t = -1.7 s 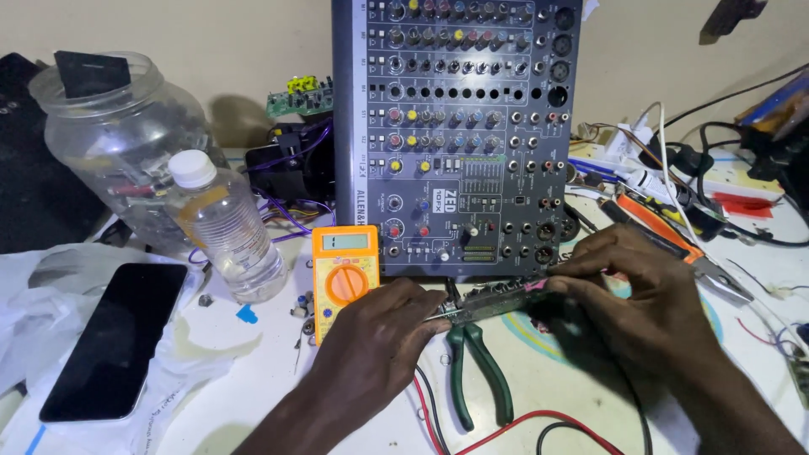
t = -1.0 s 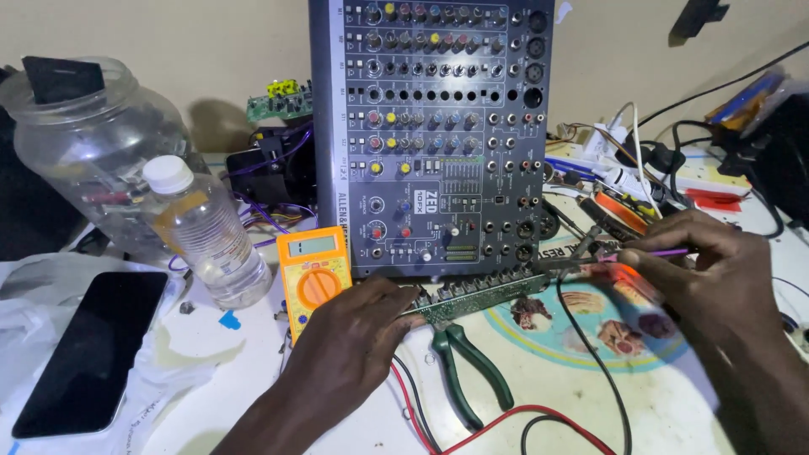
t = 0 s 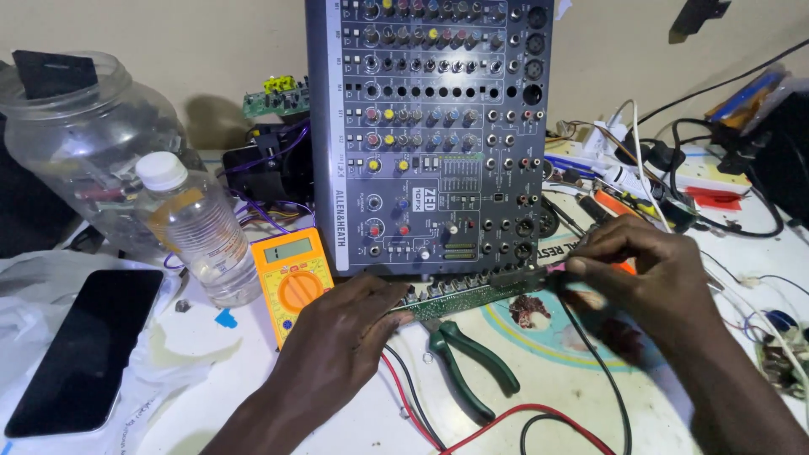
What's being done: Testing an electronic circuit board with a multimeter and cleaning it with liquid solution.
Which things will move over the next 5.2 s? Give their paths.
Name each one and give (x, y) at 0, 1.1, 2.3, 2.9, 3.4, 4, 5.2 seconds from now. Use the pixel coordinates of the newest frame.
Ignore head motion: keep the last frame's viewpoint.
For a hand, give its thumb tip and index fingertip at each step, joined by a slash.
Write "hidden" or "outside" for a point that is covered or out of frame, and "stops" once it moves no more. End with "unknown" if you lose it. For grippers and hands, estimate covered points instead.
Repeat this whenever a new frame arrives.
long narrow green circuit board: (465, 294) (455, 297) (448, 289) (450, 278) (449, 283) (452, 290) (452, 296)
pink and black toothbrush: (559, 267) (575, 288) (570, 297) (535, 357) stops
left hand: (408, 318)/(416, 283) (408, 322)/(410, 276) (393, 311)/(385, 260) (388, 300)/(392, 263) (386, 302)/(396, 272) (389, 303)/(409, 279) (390, 309)/(417, 296)
right hand: (578, 270)/(587, 263) (535, 285)/(542, 286) (532, 292)/(528, 282) (546, 329)/(538, 301) (529, 311)/(526, 274) (530, 283)/(538, 296) (526, 293)/(541, 293)

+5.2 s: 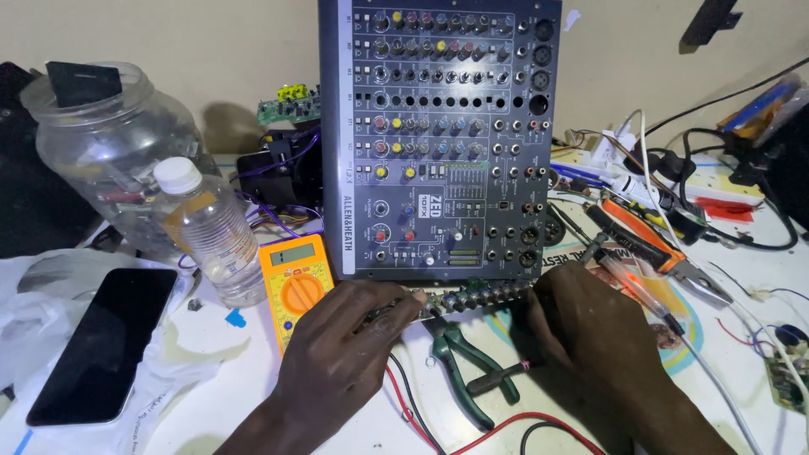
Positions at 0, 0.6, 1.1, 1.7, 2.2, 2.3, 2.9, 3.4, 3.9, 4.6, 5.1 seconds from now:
black multimeter probe with lead: hidden hidden hidden hidden hidden hidden (687, 241) (644, 276) (627, 284) hidden hidden
left hand: (393, 313)/(420, 302) (397, 316)/(419, 308) (392, 319)/(420, 308) (396, 318)/(421, 311) (395, 321)/(423, 312) (395, 321)/(422, 312) (397, 321)/(419, 313) (397, 319)/(419, 312) (400, 319)/(420, 311) (414, 330)/(418, 294) (412, 325)/(414, 293)
right hand: (529, 302)/(545, 301) (529, 302)/(548, 314) (533, 295)/(550, 328) (523, 301)/(535, 303) (538, 287)/(549, 308) (572, 282)/(564, 270) (708, 234)/(707, 222) (678, 256)/(678, 234) (651, 258)/(642, 240) (520, 310)/(504, 290) (500, 305)/(505, 294)

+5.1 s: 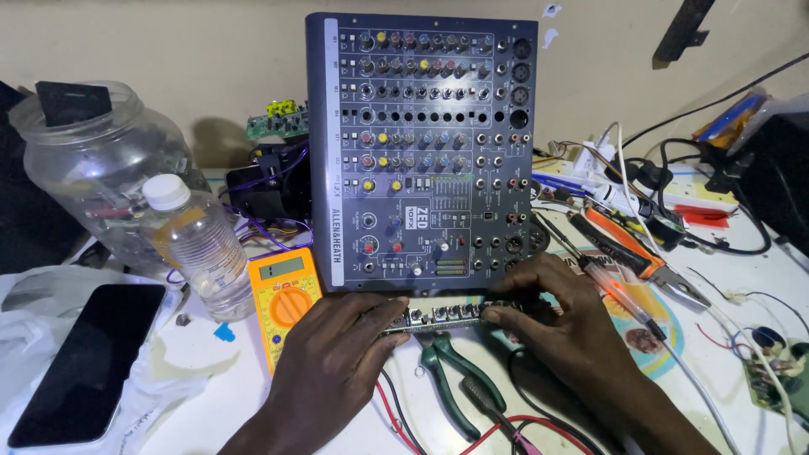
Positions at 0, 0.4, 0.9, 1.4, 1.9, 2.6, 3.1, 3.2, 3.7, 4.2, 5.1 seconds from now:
long narrow green circuit board: (458, 315) (456, 313) (461, 314) (462, 316) (460, 315) (457, 313) (457, 309) (457, 308) (416, 312) (439, 312) (461, 303)
yellow digital multimeter: (288, 306) (288, 306) (293, 325) stops
left hand: (403, 335)/(404, 303) (400, 332)/(402, 297) (420, 318)/(416, 298) (415, 313)/(425, 306) (427, 313)/(417, 311) (414, 311)/(424, 309) (414, 330)/(421, 295) (411, 327)/(418, 296) (414, 327)/(414, 303) stops
right hand: (489, 313)/(493, 303) (489, 316)/(483, 309) (480, 316)/(491, 315) (483, 318)/(492, 316) (483, 316)/(493, 315) (485, 314)/(490, 309) (489, 308)/(495, 303) (484, 308)/(490, 298) (445, 312)/(414, 313) (422, 315)/(428, 314) (573, 266)/(590, 263)

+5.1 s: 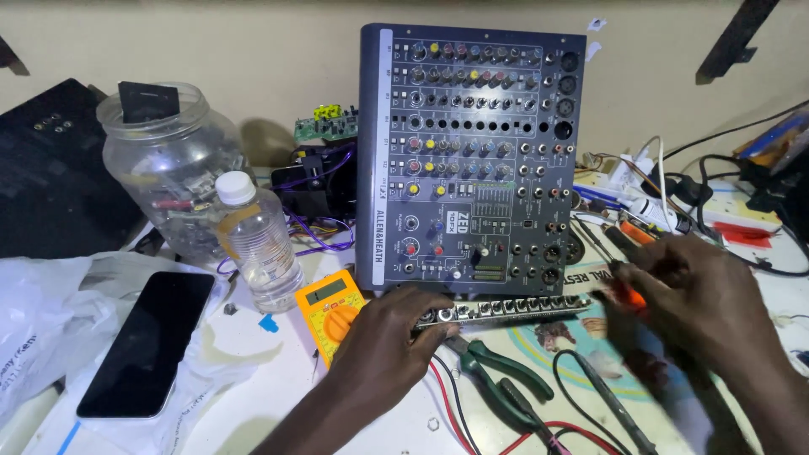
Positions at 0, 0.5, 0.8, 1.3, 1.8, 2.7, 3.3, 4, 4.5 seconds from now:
long narrow green circuit board: (502, 308) (503, 311) (501, 312) (501, 312) (503, 312) (503, 315) (483, 317) stops
soldering iron with red light: (633, 294) (665, 283) (667, 285) (670, 285) (647, 275) (633, 271) (648, 279) stops
right hand: (614, 278)/(630, 276) (656, 297)/(670, 303) (659, 298)/(673, 299) (672, 301)/(681, 300) (645, 289)/(648, 282) (622, 286)/(636, 239) (496, 317)/(489, 312) stops

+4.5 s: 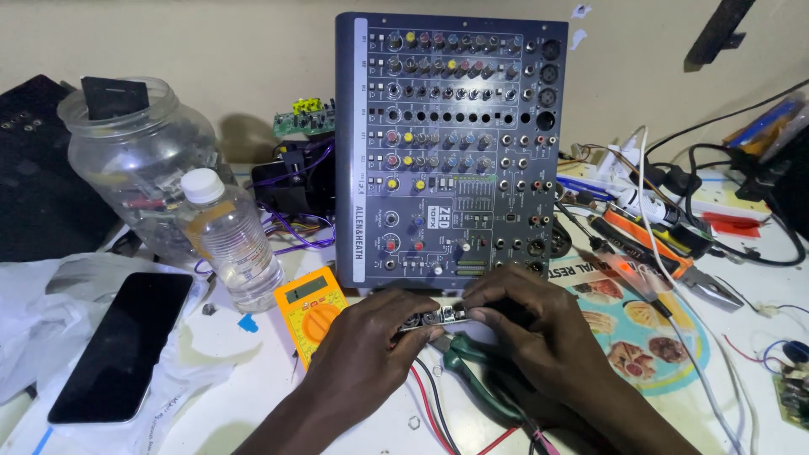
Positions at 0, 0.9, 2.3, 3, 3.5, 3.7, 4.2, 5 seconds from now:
left hand: (438, 330)/(440, 304) (440, 334)/(440, 308) (438, 333)/(438, 307) (440, 334)/(439, 313) (443, 337)/(441, 312) (441, 337)/(439, 312) (453, 319)/(450, 300) (449, 316)/(452, 311)
right hand: (471, 312)/(465, 311) (476, 324)/(468, 323) (474, 317)/(476, 314) (476, 320)/(470, 303) (476, 321)/(475, 314) (478, 319)/(481, 317) (473, 313)/(477, 312) (469, 313)/(472, 313)

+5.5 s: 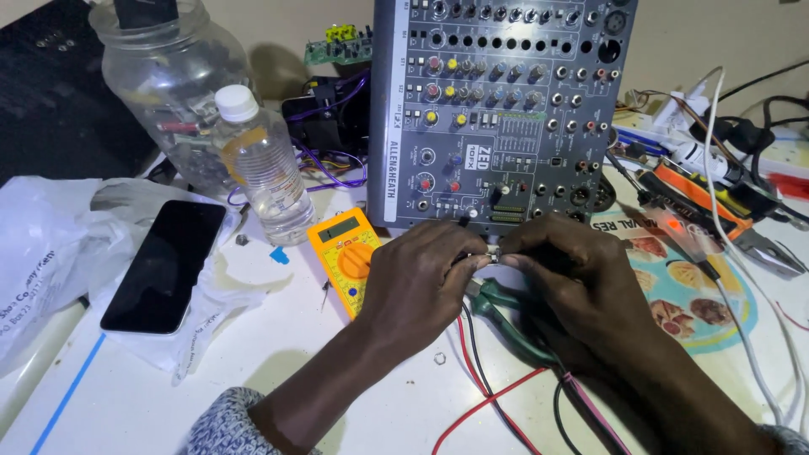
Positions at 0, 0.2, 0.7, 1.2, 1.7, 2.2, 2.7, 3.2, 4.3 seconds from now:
right hand: (508, 260)/(504, 255) (523, 267)/(497, 246) (506, 263)/(504, 258) (505, 261)/(505, 254) (503, 259)/(503, 254) (504, 261)/(503, 254) (516, 261)/(515, 252) (523, 261)/(511, 249) (530, 253)/(523, 257)

